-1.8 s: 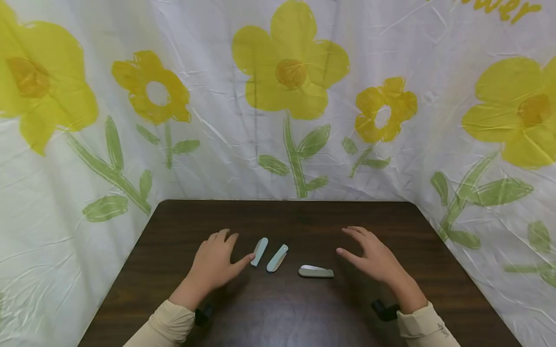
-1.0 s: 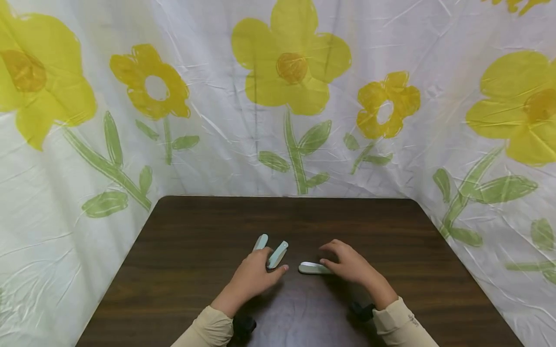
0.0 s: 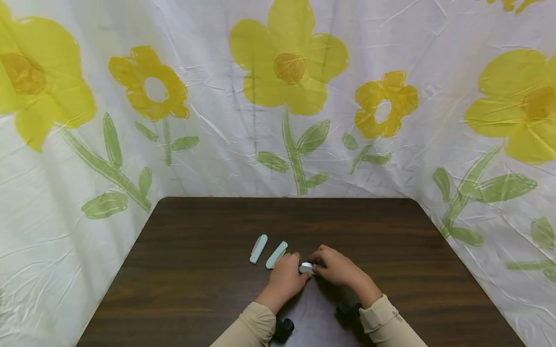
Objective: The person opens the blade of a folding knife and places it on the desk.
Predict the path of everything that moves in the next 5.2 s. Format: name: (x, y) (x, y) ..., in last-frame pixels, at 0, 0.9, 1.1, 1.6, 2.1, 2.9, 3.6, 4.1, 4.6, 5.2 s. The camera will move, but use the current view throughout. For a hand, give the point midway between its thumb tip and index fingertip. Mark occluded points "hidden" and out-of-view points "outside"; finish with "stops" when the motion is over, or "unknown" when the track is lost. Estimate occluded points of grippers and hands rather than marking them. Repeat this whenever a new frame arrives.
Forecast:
sage green folding knife: (309, 268) (303, 246) (300, 244) (304, 250) (301, 235) (307, 208) (308, 215) (312, 248) (319, 262) (322, 268)
left hand: (303, 272) (301, 246) (300, 245) (293, 238) (281, 223) (275, 206) (278, 215) (286, 249) (296, 261) (299, 266)
right hand: (308, 265) (304, 250) (301, 246) (306, 235) (320, 216) (341, 204) (339, 213) (340, 249) (347, 266) (348, 272)

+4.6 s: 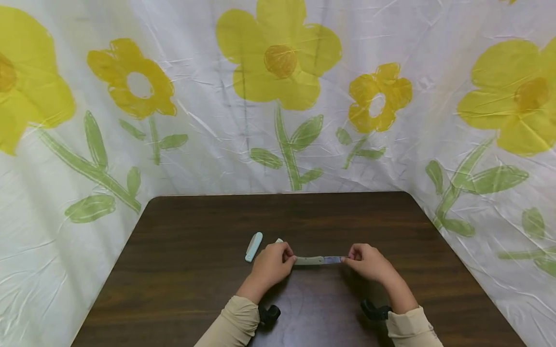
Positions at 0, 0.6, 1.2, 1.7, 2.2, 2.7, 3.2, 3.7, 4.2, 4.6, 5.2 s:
light blue folding knife: (279, 241) (279, 241) (279, 241) (279, 241) (279, 241) (274, 249) (275, 247) (275, 245) (276, 240) (281, 232) (284, 231)
left hand: (292, 259) (295, 264) (294, 264) (287, 256) (273, 248) (270, 247) (270, 250) (269, 254) (270, 249) (278, 239) (279, 237)
right hand: (343, 263) (344, 268) (346, 268) (339, 260) (326, 253) (310, 252) (295, 249) (288, 248) (290, 244) (290, 236) (287, 238)

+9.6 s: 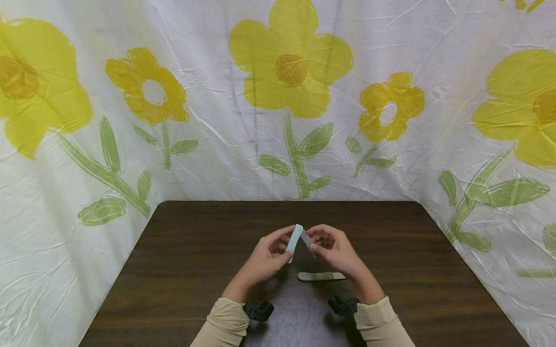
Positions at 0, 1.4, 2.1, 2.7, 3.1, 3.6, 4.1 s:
light blue folding knife: (295, 237) (296, 262) (298, 275) (300, 266) (305, 255) (307, 256) (310, 259)
left hand: (291, 240) (286, 263) (281, 276) (283, 266) (282, 259) (286, 260) (289, 264)
right hand: (305, 241) (309, 263) (305, 274) (308, 262) (314, 252) (321, 252) (328, 255)

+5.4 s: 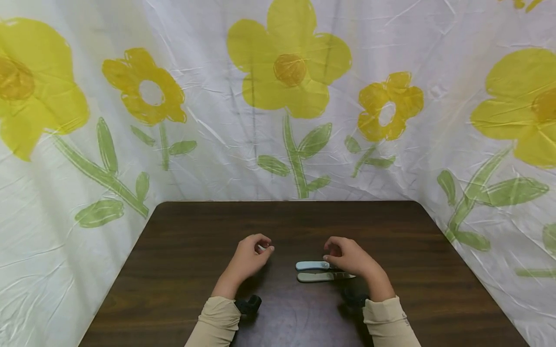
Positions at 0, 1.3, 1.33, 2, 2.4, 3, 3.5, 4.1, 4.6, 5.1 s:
light blue folding knife: (260, 248) (268, 253) (268, 253) (289, 260) (292, 262) (292, 263) (295, 262) (295, 252) stops
left hand: (269, 246) (263, 254) (264, 254) (284, 255) (286, 254) (286, 254) (286, 252) (275, 239) (273, 234) (274, 235)
right hand: (320, 255) (290, 254) (290, 254) (290, 249) (289, 249) (288, 248) (290, 246) (301, 235) stops

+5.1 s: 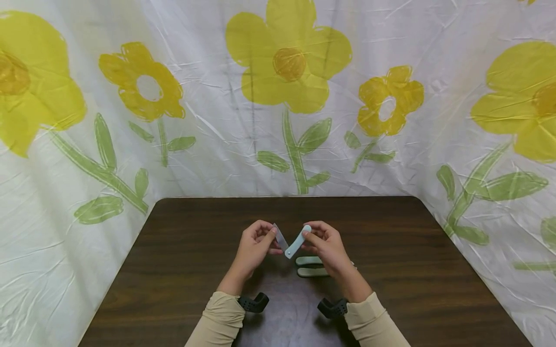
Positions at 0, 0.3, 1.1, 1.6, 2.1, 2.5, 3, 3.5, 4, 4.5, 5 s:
light blue folding knife: (295, 246) (295, 247) (293, 235) (292, 234) (295, 232) (294, 229) (293, 226) (294, 228) (298, 227) (302, 234) (301, 245)
left hand: (273, 231) (273, 232) (262, 224) (261, 222) (264, 223) (261, 223) (259, 224) (260, 226) (265, 225) (270, 234) (268, 247)
right hand: (299, 230) (300, 229) (307, 224) (307, 224) (311, 222) (311, 223) (311, 224) (311, 225) (315, 227) (317, 233) (313, 242)

